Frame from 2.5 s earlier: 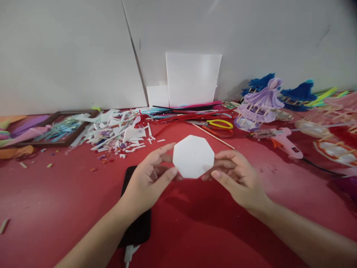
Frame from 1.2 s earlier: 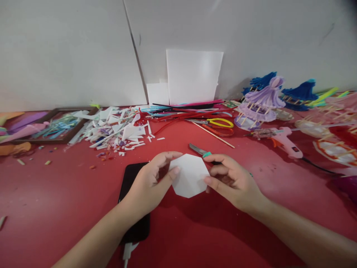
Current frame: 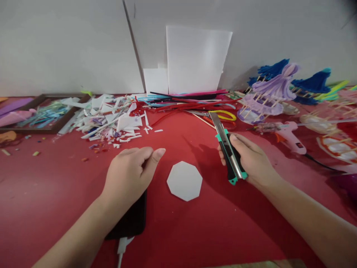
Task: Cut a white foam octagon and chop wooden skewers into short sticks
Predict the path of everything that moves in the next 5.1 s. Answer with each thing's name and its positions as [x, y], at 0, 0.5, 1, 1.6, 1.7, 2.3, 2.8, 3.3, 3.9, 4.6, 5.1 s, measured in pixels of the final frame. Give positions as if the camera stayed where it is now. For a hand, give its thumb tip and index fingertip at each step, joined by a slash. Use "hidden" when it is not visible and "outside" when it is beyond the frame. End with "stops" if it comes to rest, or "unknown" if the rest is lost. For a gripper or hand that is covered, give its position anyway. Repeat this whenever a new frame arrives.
black and green utility knife: [228, 150] [229, 150] [223, 147] [223, 145] [222, 147] [221, 144] [223, 169] [220, 181] stops
left hand: [158, 150]/[142, 170] [165, 158]/[166, 150] [186, 205]/[176, 166] [180, 202]/[176, 167] [180, 203]/[176, 168] [182, 200]/[180, 167] [191, 190]/[199, 175] [191, 193]/[197, 172] stops
right hand: [230, 135]/[222, 138] [222, 139]/[220, 140] [216, 138]/[215, 140] [216, 136]/[215, 140] [216, 135]/[214, 139] [216, 138]/[213, 138] [214, 168]/[203, 157] [211, 179]/[197, 163] [209, 181]/[195, 165] stops

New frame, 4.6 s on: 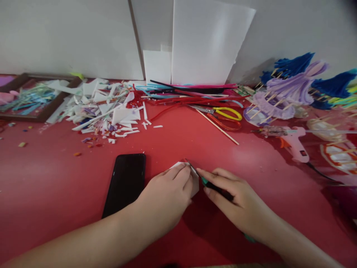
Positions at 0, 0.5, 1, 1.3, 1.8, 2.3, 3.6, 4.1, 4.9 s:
white foam octagon: [186, 179] [186, 179] [186, 179] [186, 179] [186, 179] [186, 179] [182, 181] [182, 181] [197, 159]
black and green utility knife: [220, 191] [220, 191] [221, 191] [220, 191] [221, 192] [234, 212] [235, 166] stops
right hand: [207, 187]/[193, 169] [207, 186]/[194, 169] [209, 186]/[195, 170] [208, 186]/[193, 168] [209, 185]/[193, 169] [222, 205]/[205, 185] [225, 150]/[219, 137] stops

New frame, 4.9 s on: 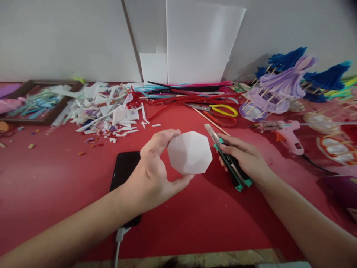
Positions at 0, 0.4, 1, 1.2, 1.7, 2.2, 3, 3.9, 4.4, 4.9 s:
white foam octagon: [190, 153] [193, 152] [191, 154] [191, 159] [189, 160] [184, 168] stops
black and green utility knife: [230, 160] [230, 161] [230, 161] [230, 161] [230, 161] [230, 165] [217, 182] [217, 182] [216, 180] [217, 186]
left hand: [189, 173]/[174, 133] [192, 176]/[188, 133] [194, 185]/[183, 137] [194, 189]/[180, 138] [192, 187]/[172, 142] [185, 191]/[186, 161] [184, 185]/[194, 171] [188, 177]/[195, 165] stops
right hand: [219, 145]/[215, 134] [218, 145]/[214, 135] [217, 145]/[213, 135] [218, 146]/[213, 135] [218, 145]/[213, 136] [218, 154]/[214, 140] [211, 179]/[197, 160] [210, 179]/[195, 160] [208, 175]/[193, 157] [209, 180]/[195, 162]

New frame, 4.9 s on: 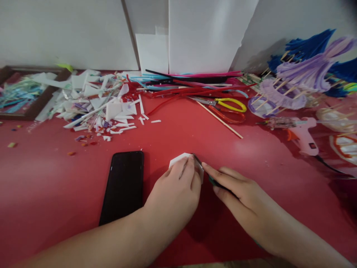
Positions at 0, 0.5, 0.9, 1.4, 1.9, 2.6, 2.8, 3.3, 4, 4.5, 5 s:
white foam octagon: [186, 170] [187, 170] [187, 170] [185, 176] [188, 176] [188, 175] [188, 175] [186, 174] [189, 174] [184, 181] [181, 186]
black and green utility knife: [225, 191] [230, 200] [239, 214] [249, 221] [228, 206] [225, 201] [224, 198] [221, 198] [242, 234] [265, 204] [252, 201]
left hand: [193, 182]/[199, 166] [192, 182]/[199, 165] [195, 184]/[199, 166] [180, 185]/[182, 168] [192, 198]/[196, 172] [190, 188]/[196, 171] [191, 187]/[197, 171] [191, 186]/[197, 169] [196, 192]/[194, 173] [195, 174]/[198, 169] [191, 171]/[191, 165]
right hand: [217, 184]/[200, 163] [221, 191]/[204, 169] [231, 207]/[212, 180] [238, 205]/[222, 179] [219, 197]/[202, 171] [217, 194]/[199, 170] [216, 191]/[199, 168] [216, 192]/[198, 171] [235, 225]/[215, 196] [252, 190]/[239, 163] [241, 190]/[227, 166]

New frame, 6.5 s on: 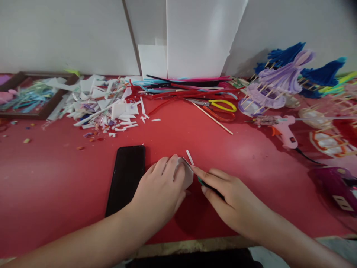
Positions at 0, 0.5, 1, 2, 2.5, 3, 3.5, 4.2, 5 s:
white foam octagon: [180, 173] [180, 174] [178, 177] [196, 173] [206, 163] [201, 164] [187, 167] stops
black and green utility knife: [213, 191] [223, 205] [227, 181] [225, 177] [234, 171] [228, 174] [224, 181] [218, 183] [218, 185]
thin white foam strip: [190, 157] [190, 157] [192, 160] [202, 142] [182, 132] [167, 124] [155, 118] stops
left hand: [177, 185]/[183, 165] [185, 189]/[183, 164] [186, 158]/[184, 158] [195, 142]/[195, 142] [182, 155]/[189, 159] [164, 121]/[166, 119] [189, 185]/[200, 174] [190, 178]/[197, 165] [190, 177]/[196, 166]
right hand: [207, 184]/[189, 166] [217, 198]/[196, 178] [221, 175]/[209, 156] [207, 172]/[209, 152] [218, 163]/[221, 148] [213, 163]/[215, 156] [222, 184]/[213, 158] [215, 181]/[202, 160] [216, 182]/[203, 160]

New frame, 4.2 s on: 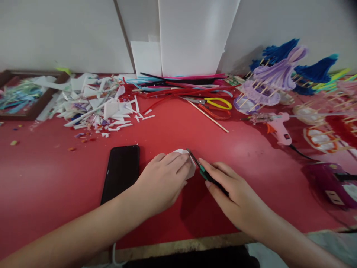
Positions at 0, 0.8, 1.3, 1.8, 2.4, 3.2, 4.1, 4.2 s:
black and green utility knife: [213, 182] [213, 184] [212, 183] [212, 183] [210, 183] [208, 182] [229, 196] [233, 177]
left hand: [185, 178]/[192, 164] [185, 177]/[192, 165] [184, 177]/[192, 164] [183, 177]/[192, 165] [182, 177]/[192, 164] [181, 176]/[192, 164] [186, 179]/[193, 163] [186, 179]/[187, 151]
right hand: [210, 180]/[197, 159] [211, 181]/[198, 159] [210, 182]/[197, 160] [209, 182]/[196, 161] [209, 182]/[195, 161] [207, 179]/[193, 160] [225, 191]/[215, 169] [219, 174]/[218, 160]

